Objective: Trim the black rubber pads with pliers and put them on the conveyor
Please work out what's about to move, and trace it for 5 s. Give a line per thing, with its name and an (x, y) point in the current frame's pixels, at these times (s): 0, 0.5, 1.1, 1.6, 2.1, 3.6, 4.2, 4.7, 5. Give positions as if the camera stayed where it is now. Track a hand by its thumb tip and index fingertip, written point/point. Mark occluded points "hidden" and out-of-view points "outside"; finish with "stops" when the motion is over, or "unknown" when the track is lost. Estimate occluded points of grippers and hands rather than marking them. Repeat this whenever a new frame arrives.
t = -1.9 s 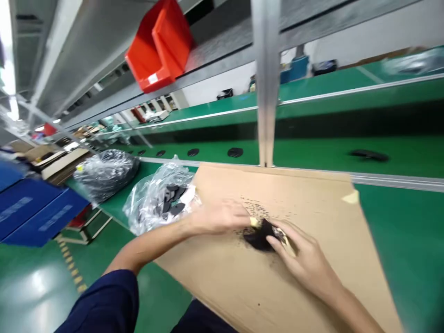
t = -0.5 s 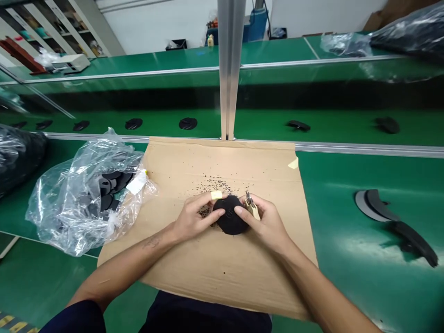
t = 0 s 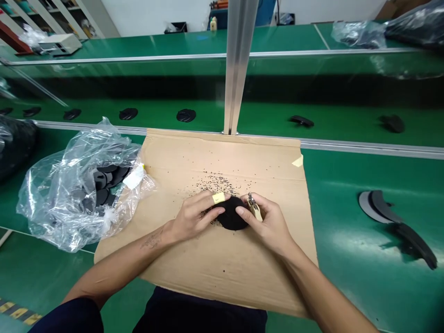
yellow-handled cutting pliers: (254, 206) (253, 224) (252, 239) (248, 236) (254, 223) (241, 214) (240, 215) (241, 215) (241, 209)
curved black rubber pad: (234, 219) (231, 212) (226, 219) (224, 220) (226, 217) (217, 215) stops
round black rubber pad: (228, 207) (218, 209) (215, 214) (214, 216) (215, 216) (210, 213) stops
left hand: (223, 209)/(231, 194) (226, 213)/(227, 198) (225, 223)/(231, 204) (224, 220)/(230, 208) (211, 210)/(229, 211) (223, 217)/(226, 208) (223, 219)/(226, 209) (224, 219)/(227, 208) (223, 215)/(230, 204)
right hand: (235, 204)/(239, 208) (236, 214)/(233, 210) (237, 222)/(230, 219) (235, 222)/(228, 218) (234, 218)/(231, 213) (241, 207)/(235, 205) (241, 209)/(233, 205) (240, 210)/(231, 207) (244, 203)/(240, 200)

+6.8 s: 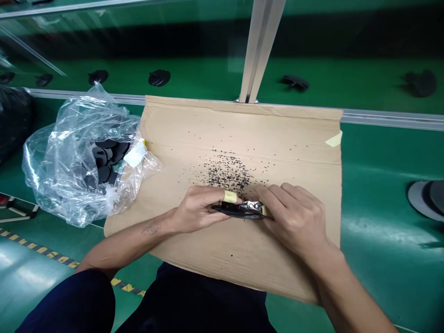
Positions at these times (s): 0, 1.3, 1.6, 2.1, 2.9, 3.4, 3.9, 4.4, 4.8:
yellow-handled cutting pliers: (256, 206) (269, 209) (266, 200) (256, 204) (284, 197) (279, 195) (278, 196) (279, 199) (281, 201)
curved black rubber pad: (240, 213) (257, 229) (256, 167) (247, 79) (119, 18) stops
round black rubber pad: hidden hidden (232, 157) (203, 121) (118, 15) stops
curved black rubber pad: (295, 82) (295, 82) (295, 82) (295, 82) (220, 96) (245, 196) (246, 194) (246, 196) (247, 205)
round black rubber pad: hidden hidden hidden hidden hidden hidden hidden (119, 148) (200, 191)
left hand: (237, 211)/(241, 203) (230, 196)/(248, 195) (220, 149)/(220, 148) (249, 68)/(244, 68) (231, 75)/(226, 83) (176, 161)/(174, 166) (106, 143)/(114, 143) (114, 143)/(114, 140) (199, 190)/(199, 167)
right hand: (266, 194)/(256, 191) (264, 200)/(253, 200) (267, 197)/(262, 189) (263, 203)/(261, 194) (281, 190)/(271, 170) (250, 192)/(254, 189) (252, 190)/(256, 191) (254, 193)/(257, 194) (253, 195)/(258, 202)

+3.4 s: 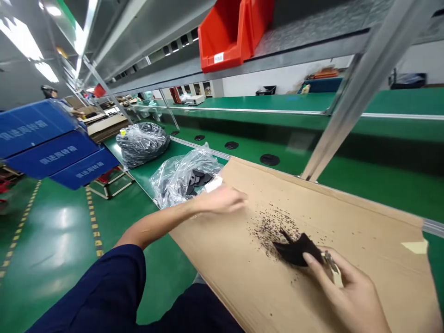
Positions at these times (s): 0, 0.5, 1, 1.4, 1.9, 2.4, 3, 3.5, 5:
yellow-handled cutting pliers: (331, 266) (330, 268) (331, 271) (333, 272) (326, 270) (322, 270) (324, 284) (321, 293) (319, 291)
curved black rubber pad: (298, 251) (299, 249) (300, 250) (301, 257) (297, 257) (293, 260) (294, 256) (291, 258) (289, 258)
round black rubber pad: hidden hidden (201, 181) (263, 230) (284, 244) (285, 250) (282, 250) (281, 252) (277, 251)
left hand: (240, 204)/(237, 207) (197, 176)/(199, 178) (200, 178)/(201, 176) (264, 228)/(264, 214) (286, 246)/(293, 234) (286, 253)/(300, 239) (294, 262)/(296, 246) (294, 262)/(302, 250) (294, 264)/(296, 248)
right hand: (302, 251)/(305, 254) (305, 250)/(307, 257) (306, 253)/(308, 259) (306, 253)/(308, 266) (302, 253)/(295, 255) (299, 255)/(300, 255) (299, 265)/(300, 262) (300, 270)/(296, 263) (300, 270)/(296, 262)

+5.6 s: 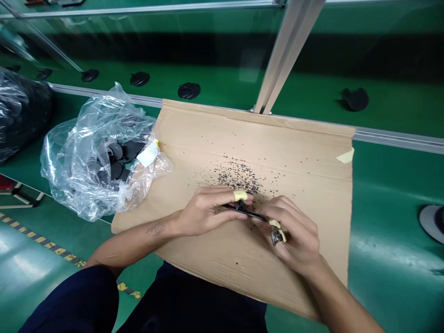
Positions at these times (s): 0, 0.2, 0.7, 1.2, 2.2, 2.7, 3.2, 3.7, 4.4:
yellow-handled cutting pliers: (277, 233) (277, 230) (279, 243) (277, 245) (282, 244) (284, 239) (279, 242) (274, 240) (272, 212)
curved black rubber pad: (250, 214) (249, 214) (248, 219) (249, 221) (239, 238) (239, 234) (236, 238) (236, 239) (238, 211)
round black rubber pad: (237, 208) (237, 207) (236, 214) (238, 217) (231, 237) (229, 234) (227, 237) (228, 239) (230, 208)
left hand: (247, 214)/(256, 198) (245, 213)/(254, 198) (251, 224)/(259, 206) (250, 224)/(254, 215) (248, 233)/(247, 229) (250, 224)/(250, 224) (248, 233)/(249, 227) (246, 230)/(243, 226) (245, 217)/(255, 202)
right hand: (257, 217)/(255, 216) (256, 216)/(256, 216) (259, 222)/(253, 220) (254, 222)/(249, 221) (252, 229)/(255, 228) (254, 226)/(252, 225) (251, 228)/(251, 229) (251, 226)/(249, 227) (268, 204)/(262, 199)

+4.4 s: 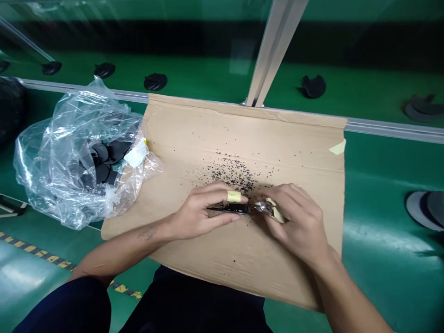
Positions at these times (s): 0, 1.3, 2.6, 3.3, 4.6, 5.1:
yellow-handled cutting pliers: (268, 208) (263, 203) (265, 208) (260, 211) (267, 206) (272, 228)
curved black rubber pad: (233, 209) (232, 211) (242, 219) (242, 218) (241, 217) (243, 207)
left hand: (241, 215)/(250, 199) (240, 214)/(256, 197) (236, 212)/(245, 208) (238, 214)/(241, 208) (239, 210)/(241, 201) (244, 223)/(245, 201)
right hand: (263, 200)/(257, 195) (266, 198)/(261, 193) (265, 200)/(258, 197) (264, 201)/(256, 197) (263, 201)/(257, 194) (263, 211)/(253, 208)

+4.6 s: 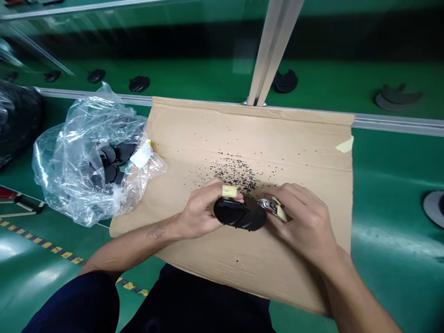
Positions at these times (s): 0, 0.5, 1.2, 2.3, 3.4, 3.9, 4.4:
yellow-handled cutting pliers: (271, 205) (275, 228) (271, 207) (271, 197) (319, 182) hidden hidden
curved black rubber pad: (244, 216) (244, 208) (227, 81) (205, 84) stops
round black rubber pad: (230, 210) (232, 203) (223, 78) (202, 81) stops
curved black rubber pad: (285, 82) (285, 82) (285, 82) hidden (249, 182) hidden hidden
left hand: (241, 209)/(243, 200) (246, 222)/(247, 200) (223, 72)/(222, 68) unknown
right hand: (266, 201)/(259, 193) (266, 210)/(256, 207) (278, 199)/(270, 198) (276, 199)/(277, 196) (289, 180)/(281, 170) unknown

